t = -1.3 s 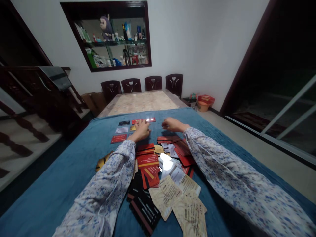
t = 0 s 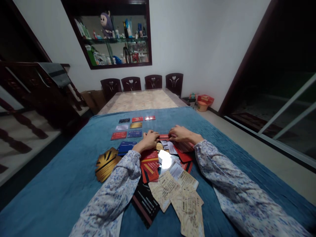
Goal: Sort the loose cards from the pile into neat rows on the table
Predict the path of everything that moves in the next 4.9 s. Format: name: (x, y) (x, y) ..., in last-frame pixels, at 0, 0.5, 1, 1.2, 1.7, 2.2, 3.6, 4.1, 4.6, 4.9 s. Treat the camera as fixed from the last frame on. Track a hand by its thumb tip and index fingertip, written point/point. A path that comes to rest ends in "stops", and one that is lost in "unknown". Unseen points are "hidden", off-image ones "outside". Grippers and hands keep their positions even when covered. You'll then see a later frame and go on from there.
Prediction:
left hand: (158, 139)/(160, 141) (159, 142)/(160, 143) (160, 143)/(161, 143) (160, 141)/(161, 142) (155, 136)/(159, 138) (155, 136)/(158, 129) (154, 139)/(157, 132) (155, 139)/(157, 134) (155, 139)/(157, 135) (153, 139)/(154, 134)
right hand: (170, 139)/(168, 139) (171, 141)/(169, 140) (172, 140)/(169, 140) (172, 139)/(169, 140) (170, 133)/(169, 135) (170, 133)/(166, 129) (170, 137)/(166, 132) (170, 137)/(167, 133) (169, 138)/(167, 134) (167, 138)/(166, 133)

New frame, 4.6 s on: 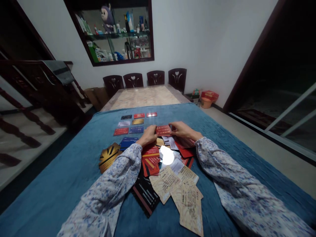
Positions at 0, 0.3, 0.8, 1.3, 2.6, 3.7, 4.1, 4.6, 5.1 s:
red card with gold stripe: (163, 130) (162, 130) (158, 124) (155, 119) (151, 113) stops
left hand: (157, 135)/(158, 131) (155, 135)/(156, 130) (151, 129)/(152, 126) (149, 125)/(150, 122) (146, 119)/(147, 117) stops
right hand: (170, 134)/(169, 130) (168, 134)/(167, 129) (166, 129)/(165, 126) (163, 124)/(161, 122) (157, 118)/(156, 115) (157, 118)/(156, 117) (157, 118)/(155, 116) (157, 118)/(155, 114) (159, 117)/(156, 113)

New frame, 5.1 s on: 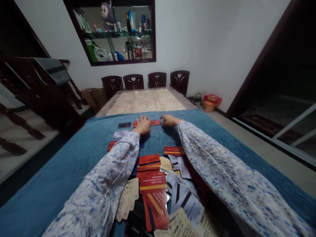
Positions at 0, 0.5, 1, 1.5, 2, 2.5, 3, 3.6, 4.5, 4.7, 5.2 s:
red card with gold stripe: (172, 150) (172, 150) (172, 150) (172, 150) (172, 150) (172, 151) (171, 151) (171, 148) (167, 145) (166, 145) (166, 142)
left hand: (148, 127)/(149, 125) (152, 135)/(153, 129) (156, 146)/(158, 140) (161, 152)/(164, 150) (163, 156)/(168, 154) (165, 155)/(165, 156) (165, 153)/(164, 157) (161, 146)/(162, 150) (157, 147)/(161, 146) (156, 146)/(161, 144) (157, 143)/(159, 134)
right hand: (163, 125)/(159, 120) (169, 130)/(165, 126) (176, 139)/(174, 136) (178, 147)/(176, 143) (179, 155)/(179, 153) (180, 155)/(178, 153) (180, 152)/(176, 154) (176, 144)/(172, 144) (175, 148)/(170, 139) (175, 146)/(169, 138) (175, 147)/(172, 136)

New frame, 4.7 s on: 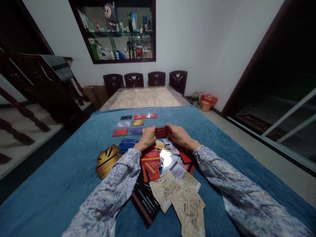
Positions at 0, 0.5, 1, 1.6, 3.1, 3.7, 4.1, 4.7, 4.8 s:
red card with gold stripe: (161, 132) (161, 130) (163, 128) (163, 128) (158, 126) (154, 121) (152, 118) stops
left hand: (153, 133)/(157, 133) (154, 131)/(156, 124) (155, 134)/(157, 126) (154, 134)/(157, 126) (150, 131)/(151, 127) (146, 126)/(149, 121) (146, 122)/(148, 119) (146, 119)/(147, 118) (146, 119)/(147, 118)
right hand: (169, 134)/(164, 127) (169, 134)/(166, 126) (170, 133)/(167, 125) (170, 133)/(167, 123) (165, 130)/(163, 127) (159, 125)/(157, 121) (158, 122)/(157, 118) (156, 120)/(156, 116) (156, 119)/(156, 116)

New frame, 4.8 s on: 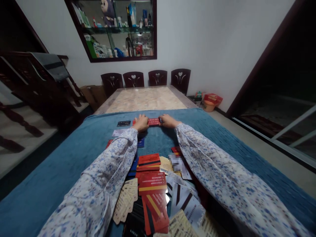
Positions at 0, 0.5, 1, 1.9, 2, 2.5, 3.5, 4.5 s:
left hand: (147, 125)/(149, 123) (147, 125)/(149, 124) (146, 125)/(148, 124) (147, 125)/(149, 122) (147, 126)/(149, 122) (143, 130)/(143, 127) (139, 158)/(143, 153) (145, 168)/(145, 169)
right hand: (159, 125)/(159, 121) (160, 125)/(159, 121) (160, 124)/(159, 122) (161, 124)/(158, 121) (161, 125)/(158, 120) (163, 124)/(161, 124) (162, 149)/(159, 147) (161, 166)/(157, 163)

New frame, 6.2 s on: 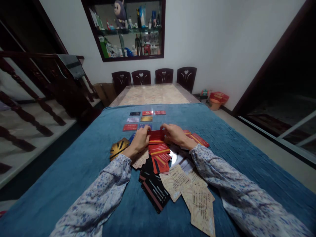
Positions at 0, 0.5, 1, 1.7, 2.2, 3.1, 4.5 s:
bright red card with black stripe: (157, 135) (155, 135) (156, 134) (156, 133) (152, 133) (134, 128) (130, 128)
left hand: (148, 135)/(151, 132) (148, 138)/(150, 133) (149, 139)/(152, 132) (148, 139)/(151, 132) (143, 139)/(147, 133) (126, 133)/(130, 128) (123, 133)/(127, 131)
right hand: (164, 132)/(161, 129) (164, 137)/(160, 131) (164, 137)/(160, 130) (164, 137)/(161, 132) (160, 138)/(160, 134) (141, 131)/(141, 127) (137, 131)/(137, 128)

